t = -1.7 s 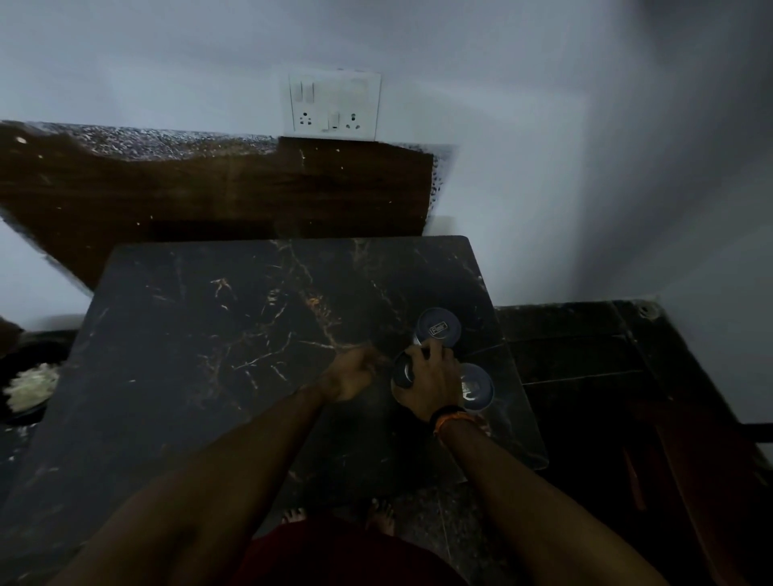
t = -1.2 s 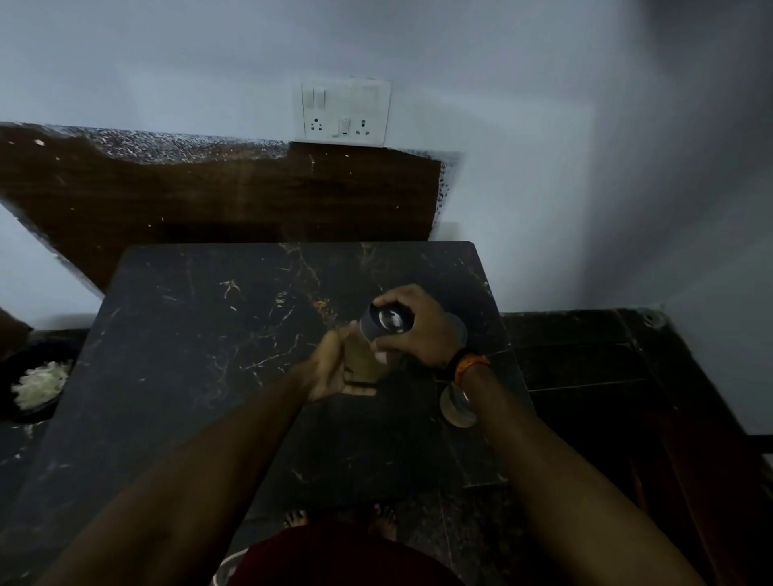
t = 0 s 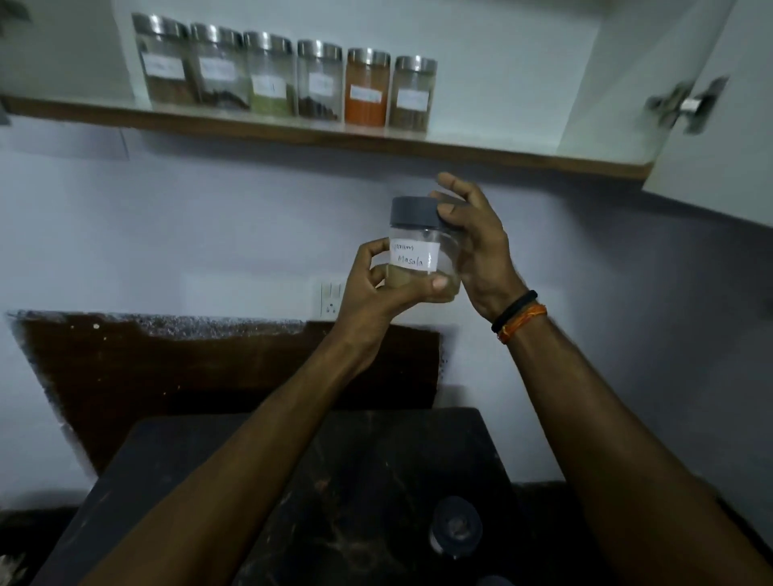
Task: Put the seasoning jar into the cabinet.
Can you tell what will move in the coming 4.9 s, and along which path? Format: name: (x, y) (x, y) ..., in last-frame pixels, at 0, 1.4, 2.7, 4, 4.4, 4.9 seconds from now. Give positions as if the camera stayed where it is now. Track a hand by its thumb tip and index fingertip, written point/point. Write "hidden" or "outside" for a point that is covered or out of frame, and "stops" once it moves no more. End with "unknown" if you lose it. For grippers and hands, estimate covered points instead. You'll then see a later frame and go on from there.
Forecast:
grey-lidded garam masala jar: (424, 249) (497, 90) (458, 107) stops
left hand: (438, 281)/(399, 241) (457, 162)/(459, 138) (456, 159)/(462, 135) (450, 182)/(448, 152) (443, 381)/(450, 349) (443, 517)/(446, 488)
right hand: (443, 212)/(439, 187) (494, 45)/(511, 47) (458, 79)/(465, 78) (503, 174)/(497, 162) (482, 347)/(475, 336) (461, 502)/(460, 475)

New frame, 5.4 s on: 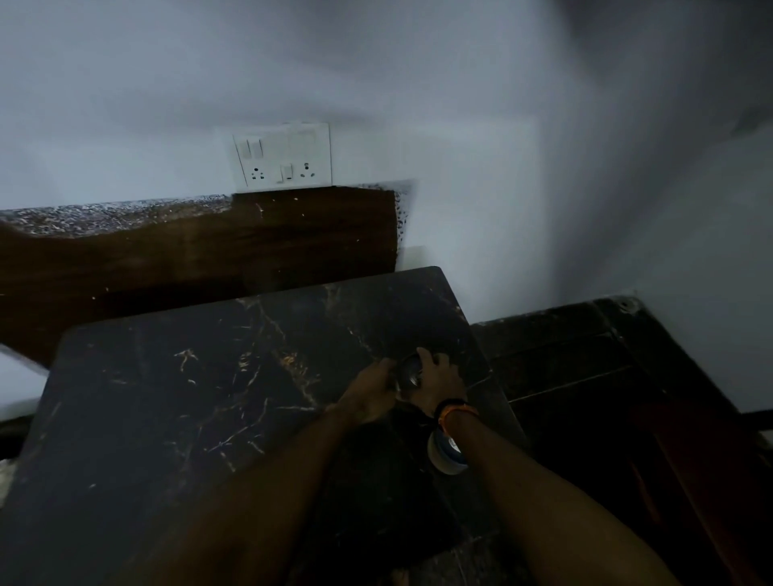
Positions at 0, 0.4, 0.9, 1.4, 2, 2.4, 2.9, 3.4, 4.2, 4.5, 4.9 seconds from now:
grey-lidded black pepper jar: (409, 376) (406, 360) (392, 331) (406, 296) (417, 224) (471, 51) outside outside outside outside outside
left hand: (399, 393)/(396, 371) (376, 369)/(376, 365) (361, 332)/(393, 337) (404, 332)/(391, 293) (436, 280)/(397, 194) (497, 137)/outside outside outside outside outside outside
right hand: (396, 394)/(420, 349) (401, 377)/(408, 332) (412, 326)/(394, 284) (414, 261)/(431, 249) (425, 183)/(432, 163) outside outside outside outside outside outside

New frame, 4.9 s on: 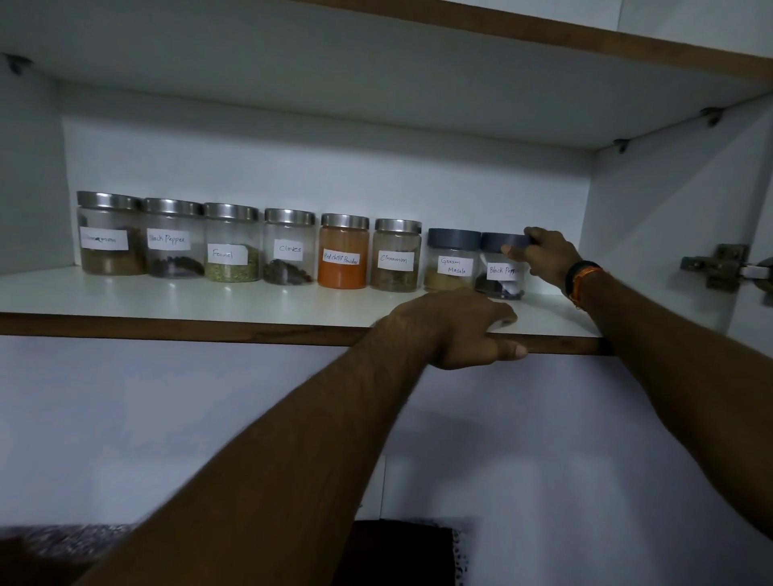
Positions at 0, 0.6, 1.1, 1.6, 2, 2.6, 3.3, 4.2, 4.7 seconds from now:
left hand: (522, 340)/(512, 309) (521, 340)/(511, 306) (515, 350)/(498, 326) outside outside outside outside outside (599, 435)/(599, 348)
right hand: (503, 247)/(516, 242) (536, 239)/(527, 242) (607, 411)/(596, 415) outside outside outside outside outside outside

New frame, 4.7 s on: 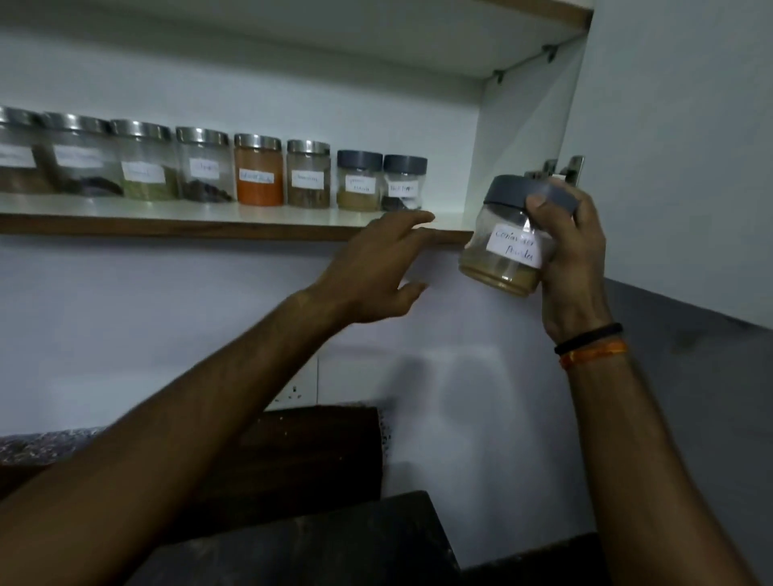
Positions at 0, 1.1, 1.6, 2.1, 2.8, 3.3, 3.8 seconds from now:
grey-lidded coriander powder jar: (516, 234) (454, 189) (449, 188) (445, 188) stops
left hand: (427, 284)/(433, 229) (440, 232)/(431, 222) (439, 229)/(429, 224) (439, 228)/(427, 223) (439, 230)/(422, 225) (437, 230)/(427, 223) (394, 280)/(401, 243)
right hand: (529, 200)/(541, 187) (457, 168)/(462, 163) (452, 169)/(456, 164) (452, 173)/(455, 166) (453, 172)/(466, 153) (450, 186)/(451, 178) (398, 226)/(389, 219)

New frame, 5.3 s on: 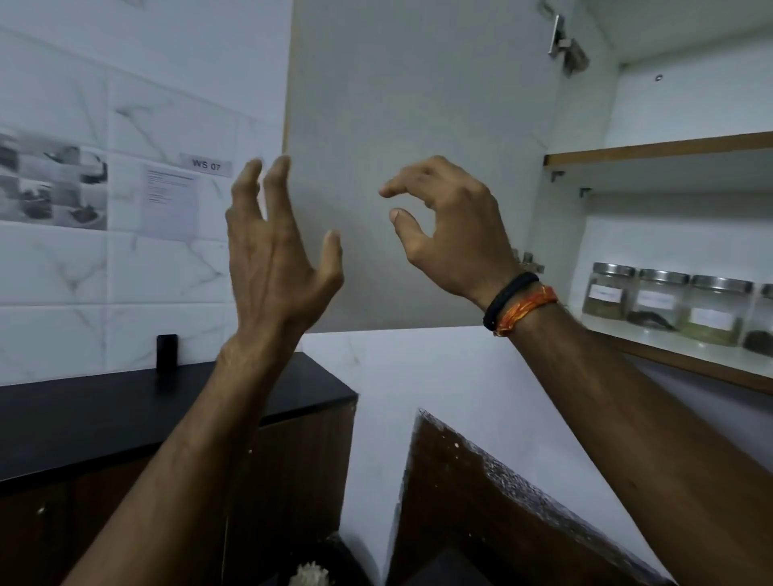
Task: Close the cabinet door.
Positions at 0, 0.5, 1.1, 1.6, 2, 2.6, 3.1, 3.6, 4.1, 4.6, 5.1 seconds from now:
left-hinged wooden cabinet door: (417, 151) (418, 134) (466, 143) (650, 150) (749, 155) (722, 183) (704, 191) (698, 202) (714, 201) stops
left hand: (338, 232)/(285, 164) (324, 265)/(312, 240) (415, 337)/(420, 283) (741, 360)/(637, 212) outside outside outside outside unknown
right hand: (398, 210)/(386, 192) (322, 175)/(298, 123) (366, 172)/(372, 121) (695, 174)/(698, 131) outside outside outside outside unknown

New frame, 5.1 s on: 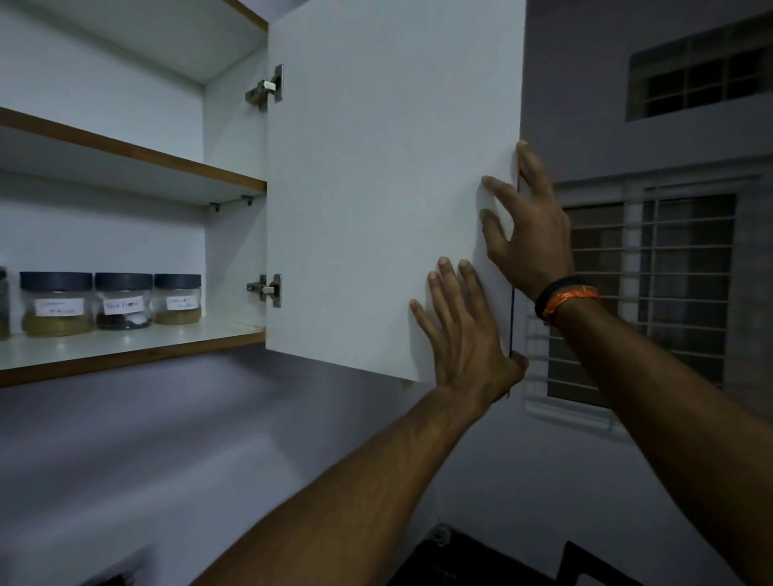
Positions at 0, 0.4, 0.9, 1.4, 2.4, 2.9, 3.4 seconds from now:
right-hinged wooden cabinet door: (393, 181) (378, 178) (286, 186) (143, 144) (141, 190) (131, 193) (139, 191)
left hand: (526, 356)/(463, 267) (490, 378)/(424, 263) (308, 400)/(254, 252) (28, 377)/outside outside outside outside
right hand: (487, 213)/(490, 183) (450, 183)/(505, 126) (232, 144)/(306, 74) (10, 165)/(41, 92) outside outside outside

